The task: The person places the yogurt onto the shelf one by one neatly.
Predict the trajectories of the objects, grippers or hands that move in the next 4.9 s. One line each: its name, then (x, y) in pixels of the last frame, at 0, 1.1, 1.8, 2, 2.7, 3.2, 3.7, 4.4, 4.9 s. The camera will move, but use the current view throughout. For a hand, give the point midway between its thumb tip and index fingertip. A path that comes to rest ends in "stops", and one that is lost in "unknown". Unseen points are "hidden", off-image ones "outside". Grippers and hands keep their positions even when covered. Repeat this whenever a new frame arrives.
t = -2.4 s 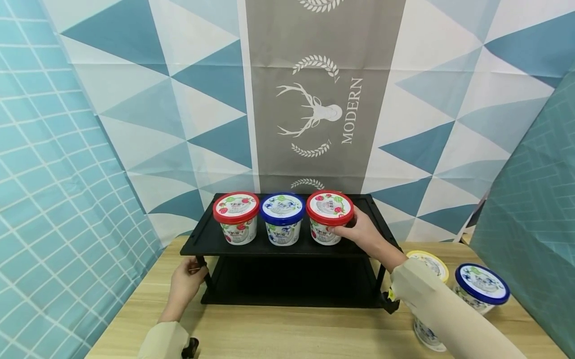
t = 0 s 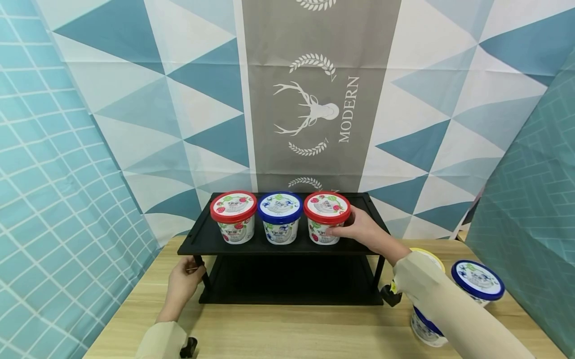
blue-lidded yogurt tub: (428, 328) (428, 328) (428, 328) (428, 328) (428, 328) (428, 328) (428, 328) (452, 316) (455, 317)
right hand: (326, 220) (367, 221) (416, 246) (427, 253) (451, 275) (458, 293) (456, 310) (445, 322) (442, 321)

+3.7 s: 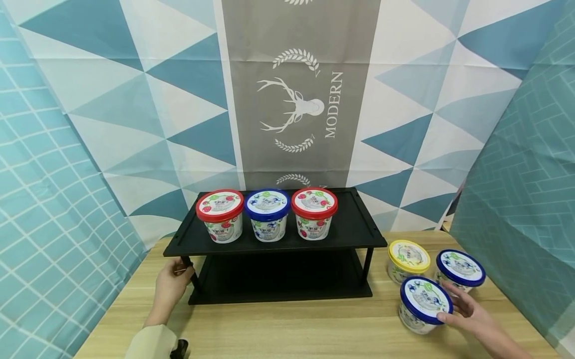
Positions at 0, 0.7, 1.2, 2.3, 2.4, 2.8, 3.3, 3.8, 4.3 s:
blue-lidded yogurt tub: (424, 305) (427, 305) (428, 305) (425, 302) (424, 302) (420, 300) (414, 297) (407, 296) (400, 294)
right hand: (441, 299) (431, 311) (429, 310) (426, 307) (425, 307) (421, 304) (416, 302) (410, 302) (402, 299)

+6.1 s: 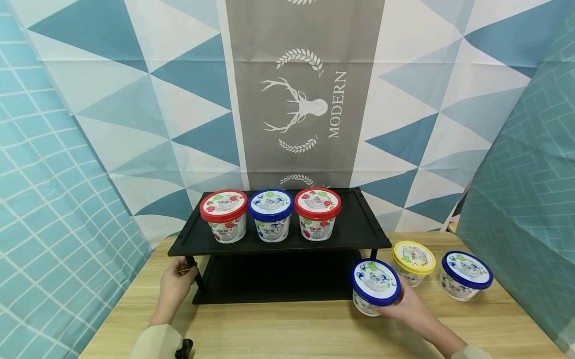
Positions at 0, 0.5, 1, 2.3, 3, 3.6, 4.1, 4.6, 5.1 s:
blue-lidded yogurt tub: (375, 287) (365, 285) (357, 284) (334, 277) (323, 275) (317, 275) (313, 274) (308, 275) (302, 275)
right hand: (377, 289) (365, 285) (357, 284) (333, 277) (321, 275) (315, 275) (311, 275) (307, 274) (301, 274)

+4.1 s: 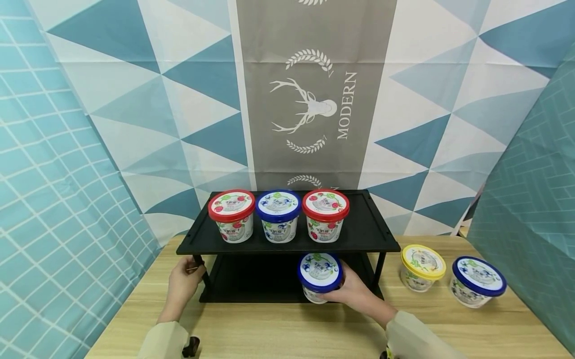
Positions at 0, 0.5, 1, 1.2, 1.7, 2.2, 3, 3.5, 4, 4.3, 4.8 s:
blue-lidded yogurt tub: (320, 276) (315, 277) (308, 276) (306, 276) (303, 275) (297, 273) (286, 272) (278, 273) (273, 272) (267, 271) (262, 271)
right hand: (318, 276) (313, 276) (307, 275) (306, 275) (302, 273) (296, 272) (283, 270) (276, 269) (271, 269) (266, 267) (260, 267)

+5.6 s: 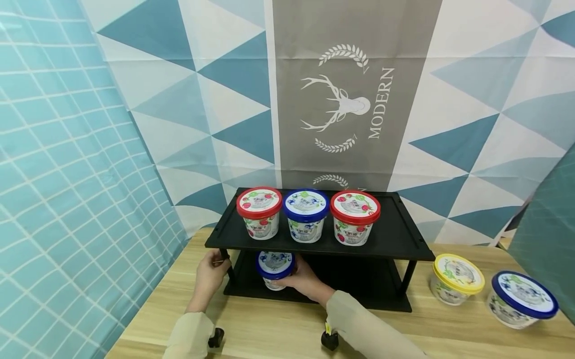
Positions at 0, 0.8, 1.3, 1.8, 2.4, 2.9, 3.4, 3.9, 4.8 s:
blue-lidded yogurt tub: (276, 268) (267, 268) stops
right hand: (273, 266) (264, 266) (262, 265) (262, 265) (271, 267) (288, 265) (306, 266) (321, 269) (349, 274)

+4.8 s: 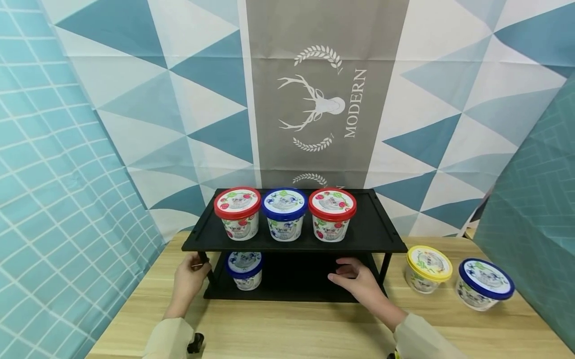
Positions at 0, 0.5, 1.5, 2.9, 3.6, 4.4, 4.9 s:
right hand: (329, 270) (352, 269) (413, 275) (446, 286) (439, 281) (432, 276) (430, 274)

